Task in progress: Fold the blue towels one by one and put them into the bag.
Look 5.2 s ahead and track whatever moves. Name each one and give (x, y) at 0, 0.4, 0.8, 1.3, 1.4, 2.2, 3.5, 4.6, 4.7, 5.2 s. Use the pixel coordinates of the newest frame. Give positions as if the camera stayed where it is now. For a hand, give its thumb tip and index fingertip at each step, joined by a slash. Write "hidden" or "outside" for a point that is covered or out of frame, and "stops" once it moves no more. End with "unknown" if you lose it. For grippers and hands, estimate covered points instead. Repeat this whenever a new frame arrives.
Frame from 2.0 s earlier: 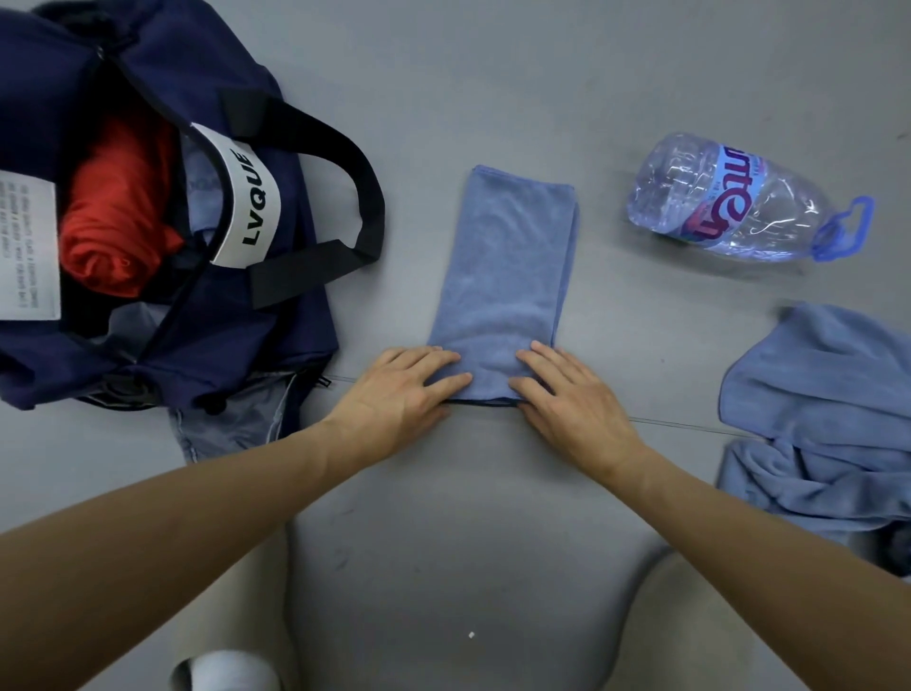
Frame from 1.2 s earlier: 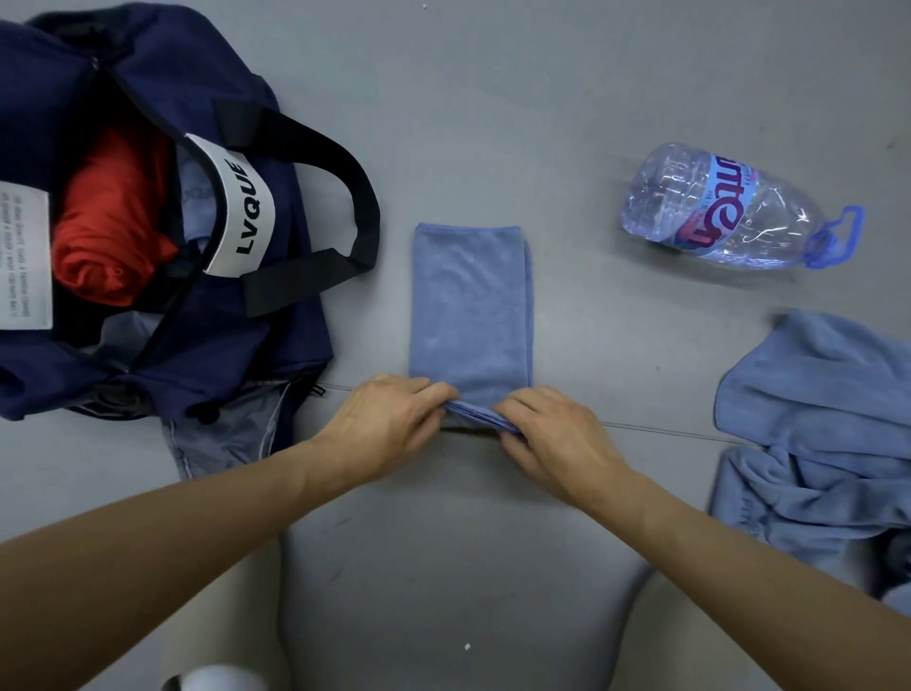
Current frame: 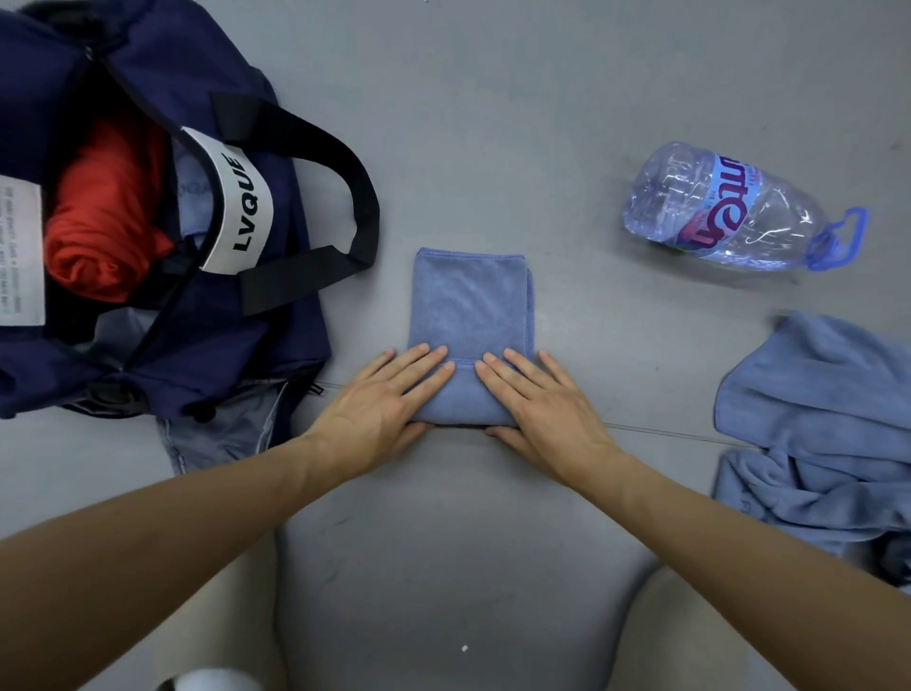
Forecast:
blue towel: (471, 339) (466, 359) (465, 367) (464, 364) (465, 364) (456, 384) (294, 228) (193, 161) (185, 160) (194, 169)
left hand: (426, 424)/(444, 364) (428, 398)/(418, 393) (436, 382)/(432, 356) (428, 433)/(442, 362) (426, 425)/(445, 362) (431, 365)/(403, 330) (296, 230)/(266, 130) (204, 146)/(166, 89) (201, 164)/(154, 96) (207, 172)/(177, 109)
right hand: (492, 432)/(487, 365) (485, 412)/(489, 365) (485, 433)/(483, 374) (494, 428)/(483, 362) (495, 430)/(484, 360) (489, 397)/(471, 360) (313, 258)/(275, 103) (180, 197)/(171, 102) (186, 208)/(180, 111) (183, 215)/(165, 114)

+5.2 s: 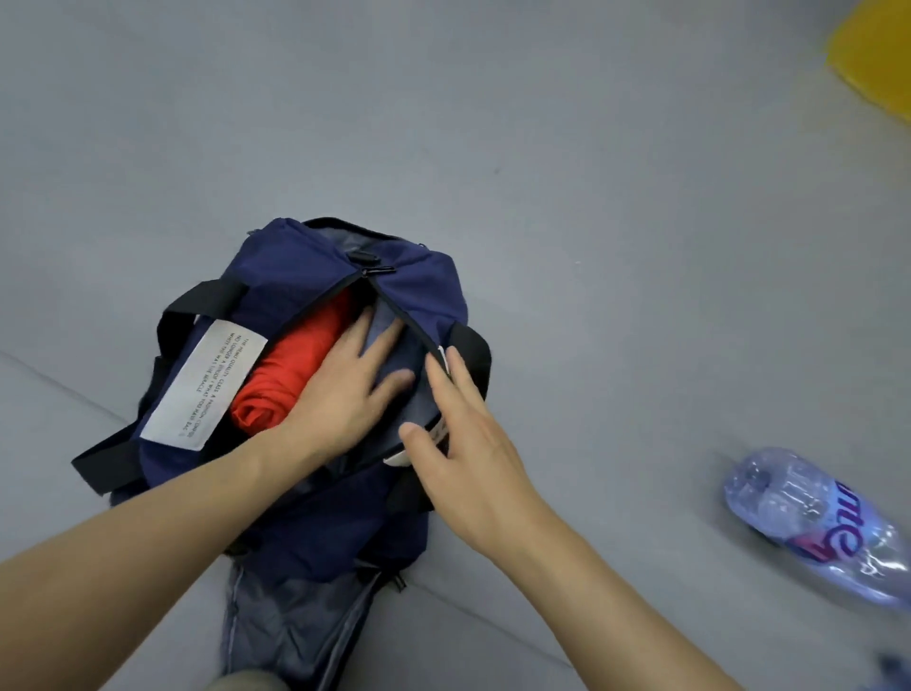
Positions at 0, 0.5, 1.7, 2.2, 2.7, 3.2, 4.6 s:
blue towel: outside outside (783, 640) (849, 607) (701, 562) (685, 550) (732, 606)
pile of crumpled blue towels: outside outside outside outside (587, 677) outside outside
left hand: (403, 367)/(396, 311) (582, 497)/(598, 444) outside unknown
right hand: (406, 426)/(422, 345) outside/(881, 660) outside outside outside outside unknown

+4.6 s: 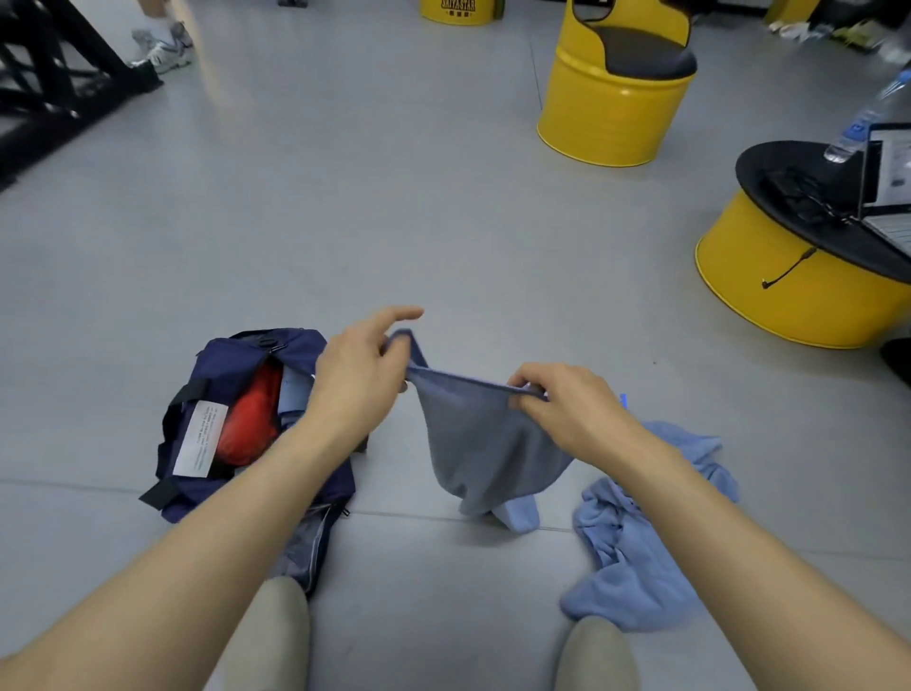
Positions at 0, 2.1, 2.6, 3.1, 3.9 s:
blue towel: (487, 439) (443, 264) (440, 470) (433, 503) (438, 476)
left hand: (396, 334)/(423, 319) (319, 179)/(322, 177) (360, 565)/(361, 561) (394, 527)/(394, 524) (423, 413)/(420, 384)
right hand: (513, 393)/(506, 397) (594, 223)/(581, 219) (516, 571)/(507, 569) (479, 549)/(477, 559) (464, 420)/(473, 388)

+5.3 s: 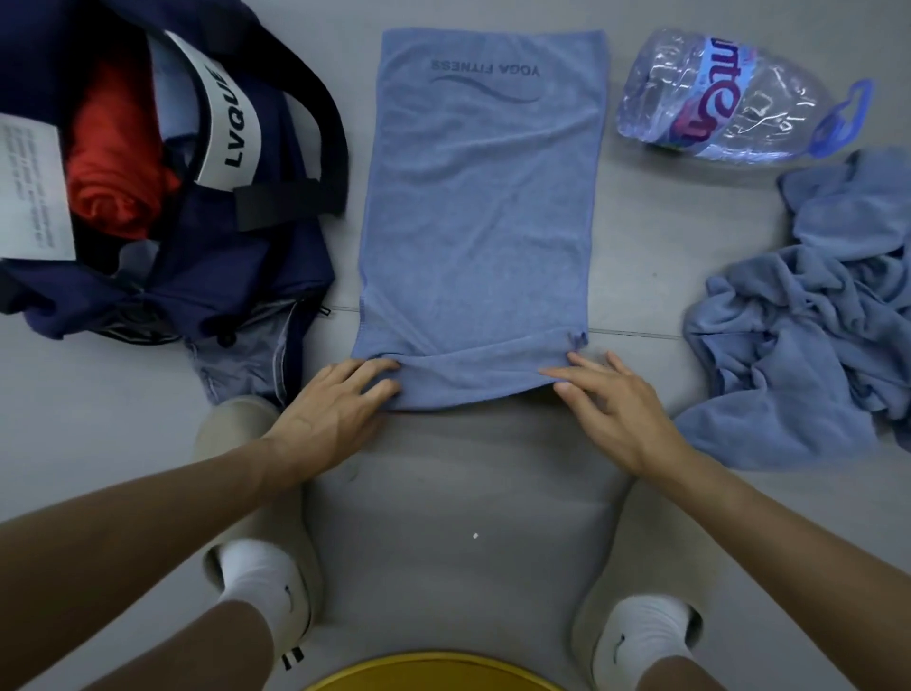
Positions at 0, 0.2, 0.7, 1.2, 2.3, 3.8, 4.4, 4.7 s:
blue towel: (481, 228) (481, 219) (477, 201) (488, 131) (490, 158) (487, 265) (491, 258) (485, 270)
left hand: (380, 415)/(390, 389) (363, 392)/(372, 384) (357, 244)/(363, 244) outside/(373, 16) (441, 216)/(441, 175) (400, 386)/(412, 339) (394, 318)/(389, 323) (399, 293)/(386, 303)
right hand: (558, 380)/(540, 367) (569, 378)/(549, 369) (605, 266)/(588, 260) outside/(606, 28) (500, 200)/(510, 158) (535, 367)/(521, 342) (550, 387)/(543, 343) (577, 336)/(575, 345)

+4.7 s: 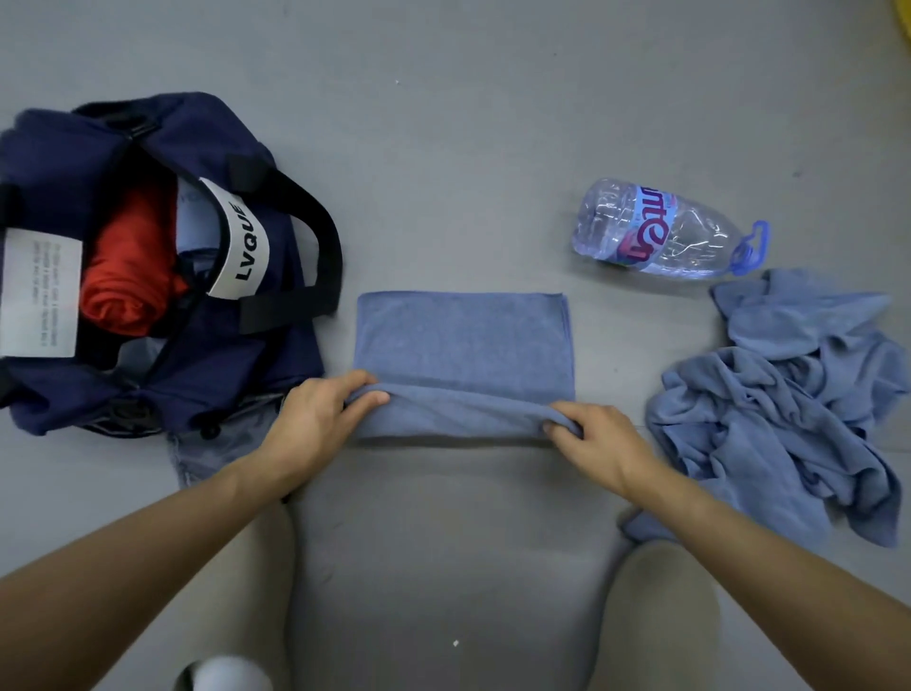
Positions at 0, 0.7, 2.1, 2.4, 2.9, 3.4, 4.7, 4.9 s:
blue towel: (464, 368) (471, 346) (470, 333) (468, 325) (464, 335) (464, 332) (453, 360) (452, 360)
left hand: (384, 389)/(371, 398) (391, 299)/(397, 274) (416, 450)/(428, 418) (417, 445)/(431, 414) (440, 387)/(430, 385) (441, 377)/(437, 355) (427, 387)/(418, 385) (426, 379)/(416, 368)
right hand: (550, 428)/(547, 437) (557, 318)/(558, 291) (508, 442)/(484, 412) (496, 404)/(480, 395) (493, 406)/(498, 402) (483, 424)/(477, 371) (482, 389)/(489, 359) (483, 385)/(482, 346)

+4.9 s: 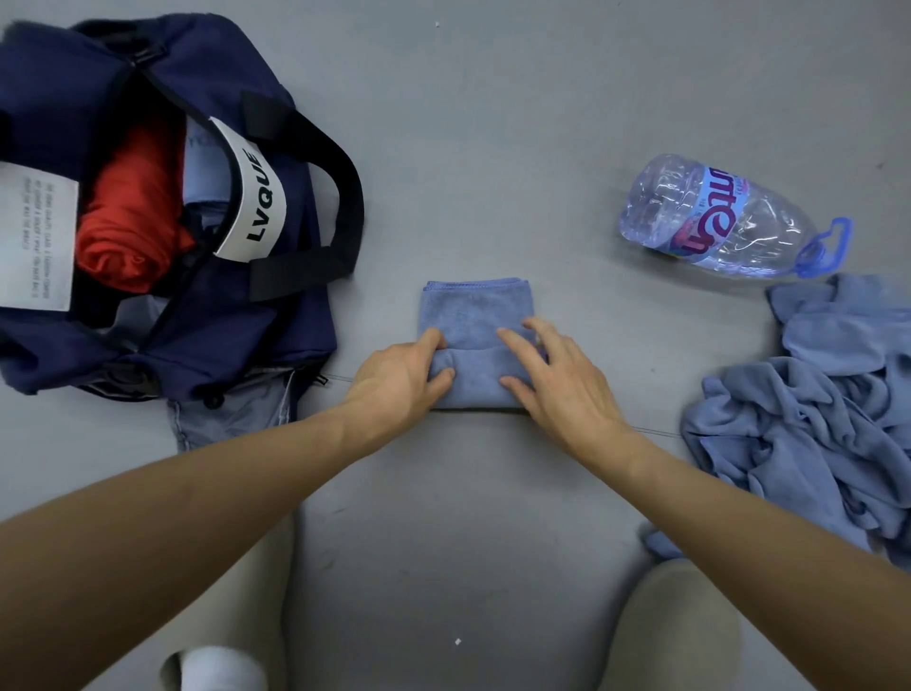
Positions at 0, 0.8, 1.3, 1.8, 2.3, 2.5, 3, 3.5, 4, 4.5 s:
blue towel: (477, 346) (475, 341) (469, 362) (456, 359) (449, 385) (435, 377) (175, 200) (180, 236) (219, 272) (238, 267)
left hand: (447, 365)/(437, 352) (436, 396)/(452, 348) (435, 365)/(434, 352) (428, 342)/(402, 318) (404, 358)/(397, 328) (424, 374)/(425, 331) (187, 203)/(150, 108) (194, 254)/(199, 217) (219, 301)/(239, 242) (237, 290)/(249, 230)
right hand: (509, 376)/(511, 334) (505, 402)/(498, 349) (498, 371)/(504, 335) (489, 346)/(491, 314) (466, 391)/(441, 340) (450, 382)/(438, 326) (225, 243)/(188, 128) (197, 304)/(182, 236) (227, 306)/(224, 300) (221, 301)/(219, 303)

